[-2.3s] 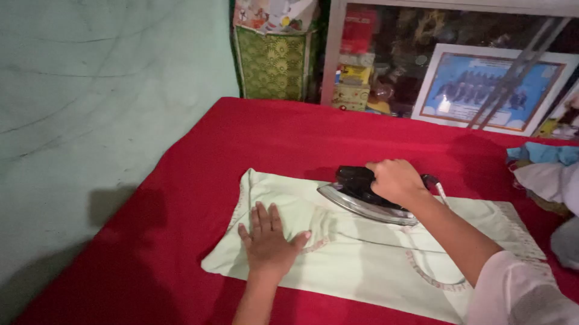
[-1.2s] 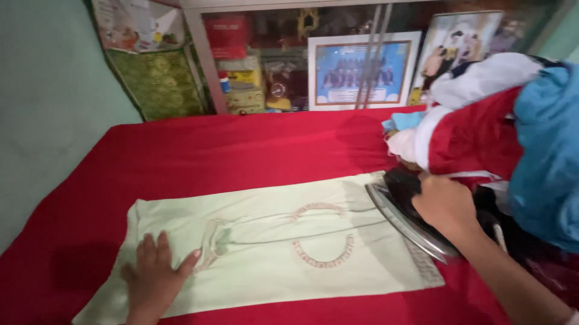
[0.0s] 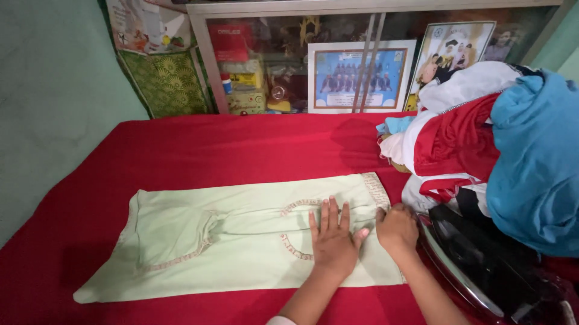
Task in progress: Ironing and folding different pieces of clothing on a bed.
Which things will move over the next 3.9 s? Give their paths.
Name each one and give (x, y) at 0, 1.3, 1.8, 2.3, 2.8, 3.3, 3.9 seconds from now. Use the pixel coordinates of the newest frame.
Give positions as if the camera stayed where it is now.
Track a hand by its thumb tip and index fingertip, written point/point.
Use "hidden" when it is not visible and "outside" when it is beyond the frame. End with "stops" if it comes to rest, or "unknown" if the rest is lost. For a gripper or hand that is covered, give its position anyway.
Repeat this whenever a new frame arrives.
pale green shirt: (249, 237) (238, 237) (225, 242) (226, 238) (224, 238) (225, 238) (217, 238)
left hand: (368, 230)/(345, 203) (278, 192)/(309, 190) (237, 213)/(251, 210) (221, 201)/(220, 187) (231, 243)/(216, 243) (226, 238)/(223, 219) (245, 240)/(226, 216)
right hand: (379, 209)/(397, 212) (305, 192)/(306, 177) (259, 208)/(260, 194) (266, 241)/(271, 213) (244, 180)/(242, 171) (240, 172)/(239, 173) (263, 181)/(262, 170)

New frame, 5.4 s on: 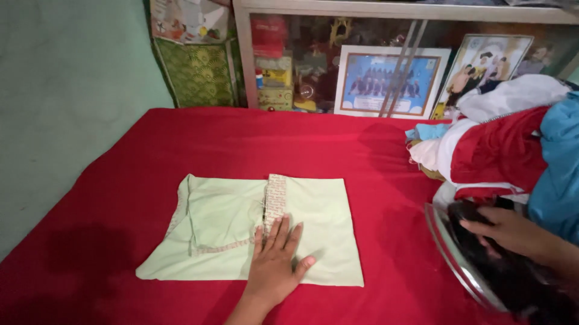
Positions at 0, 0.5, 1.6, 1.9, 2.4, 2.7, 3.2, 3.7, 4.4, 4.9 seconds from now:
black and chrome clothes iron: (484, 257) (354, 236) (365, 241) (363, 229) (370, 266) (336, 269) (386, 273) (472, 272) (447, 242) (447, 242)
pale green shirt: (262, 230) (262, 230) (262, 230) (262, 230) (262, 230) (262, 230) (262, 230) (262, 230) (252, 231) (292, 232)
left hand: (313, 256)/(297, 222) (311, 253)/(294, 222) (303, 248)/(293, 220) (295, 245)/(288, 219) (285, 241)/(281, 216) (277, 241)/(280, 216) (279, 240)/(279, 217) (285, 245)/(287, 226) (362, 280)/(357, 271) (391, 286)/(392, 271)
right hand: (462, 228)/(475, 232) (338, 193)/(349, 207) (347, 196)/(361, 204) (344, 187)/(359, 201) (359, 254)/(353, 236) (327, 263)/(323, 244) (374, 258)/(373, 239) (454, 234)/(464, 223) (333, 190)/(345, 195) (371, 184)/(376, 188)

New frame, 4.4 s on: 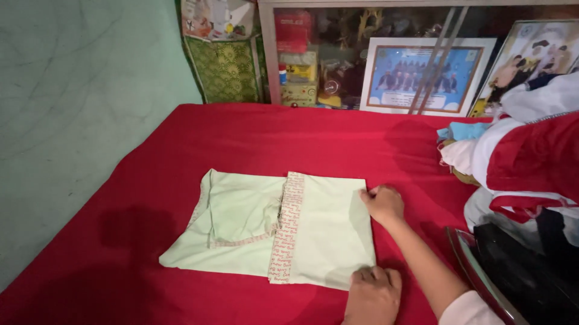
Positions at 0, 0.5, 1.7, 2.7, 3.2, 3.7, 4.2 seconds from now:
pale green shirt: (276, 227) (315, 231) (281, 223) (275, 224) (332, 154) (331, 215) (326, 221)
left hand: (388, 286)/(383, 276) (419, 296)/(422, 281) (227, 252)/(217, 241) (285, 201)/(276, 194) (277, 156)/(314, 144) (290, 211)/(282, 218) (268, 227)/(264, 240)
right hand: (360, 191)/(372, 196) (402, 185)/(407, 190) (266, 195)/(269, 181) (300, 204)/(304, 195) (327, 177)/(321, 160) (364, 224)/(372, 207) (380, 224)/(388, 226)

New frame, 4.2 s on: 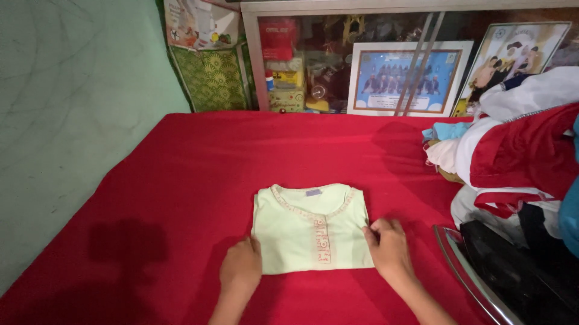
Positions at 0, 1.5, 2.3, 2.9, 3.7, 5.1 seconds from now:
black and chrome clothes iron: (502, 271) (502, 271) (469, 266) (369, 254) (384, 274) (276, 244)
left hand: (254, 237)/(250, 251) (271, 227)/(252, 210) (263, 237)/(253, 238) (262, 238)/(251, 236) (262, 239)/(251, 237) (233, 228)/(233, 231)
right hand: (366, 229)/(374, 230) (334, 247)/(346, 206) (463, 235)/(478, 230) (370, 228)/(382, 225) (387, 250)/(397, 240) (286, 212)/(288, 209)

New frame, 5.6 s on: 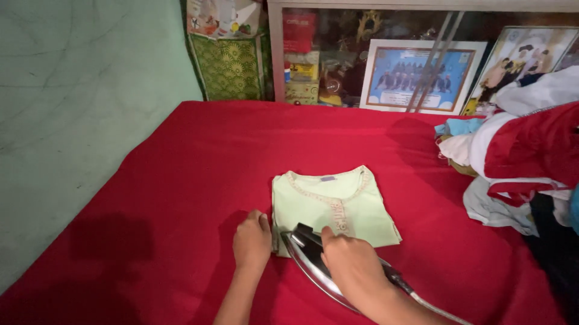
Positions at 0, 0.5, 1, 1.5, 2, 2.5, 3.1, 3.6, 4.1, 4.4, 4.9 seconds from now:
black and chrome clothes iron: (324, 264) (386, 291) (471, 285) (520, 261) stops
pale green shirt: (331, 208) (331, 208) (331, 208) (331, 208) (327, 213) (283, 198) (206, 152) (207, 156) (200, 149) stops
bright blue garment: (574, 208) (574, 208) (574, 208) (574, 208) (574, 208) (574, 208) (574, 208) (574, 208) (574, 208) (574, 208) outside
left hand: (263, 215)/(260, 219) (273, 218)/(265, 220) (284, 224)/(266, 222) (282, 210)/(262, 216) (282, 201)/(273, 209) (237, 179)/(233, 174) (162, 133)/(157, 129) (194, 141)/(179, 133) (261, 163)/(252, 147) (351, 195)/(342, 173) outside
right hand: (326, 252)/(329, 238) (400, 283)/(406, 260) (473, 260)/(491, 260) (448, 232)/(465, 207) (365, 205)/(375, 213) (324, 194)/(325, 169) (236, 151)/(237, 130) (234, 151)/(242, 133) (322, 183)/(334, 164) (398, 205)/(407, 190) outside

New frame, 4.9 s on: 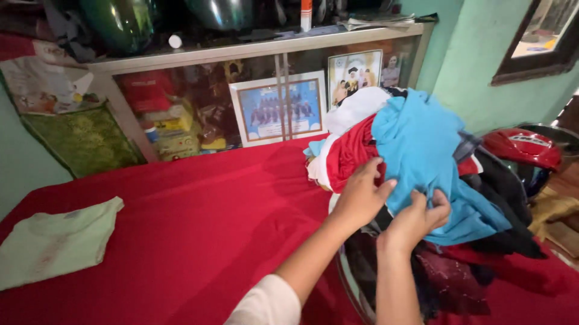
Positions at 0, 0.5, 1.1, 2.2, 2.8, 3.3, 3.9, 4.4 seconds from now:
bright blue garment: (427, 162) (420, 160) (245, 241) (209, 246) (217, 256) (226, 267) (221, 258) (213, 267)
red garment: (351, 153) (351, 153) (351, 153) (351, 153) (351, 153) (369, 240) (408, 199) (418, 278)
left hand: (395, 186)/(381, 161) (389, 138)/(381, 140) (125, 210)/(131, 216) (98, 273)/(96, 260) (78, 288)/(98, 272) outside/(204, 316) (180, 281)/(172, 279) (183, 272)/(180, 277)
right hand: (418, 192)/(436, 190) (421, 185)/(420, 173) (289, 218)/(286, 218) (283, 217)/(289, 204) (253, 257)/(271, 231) (324, 234)/(327, 219) (477, 174)/(471, 167) (266, 256)/(265, 251)

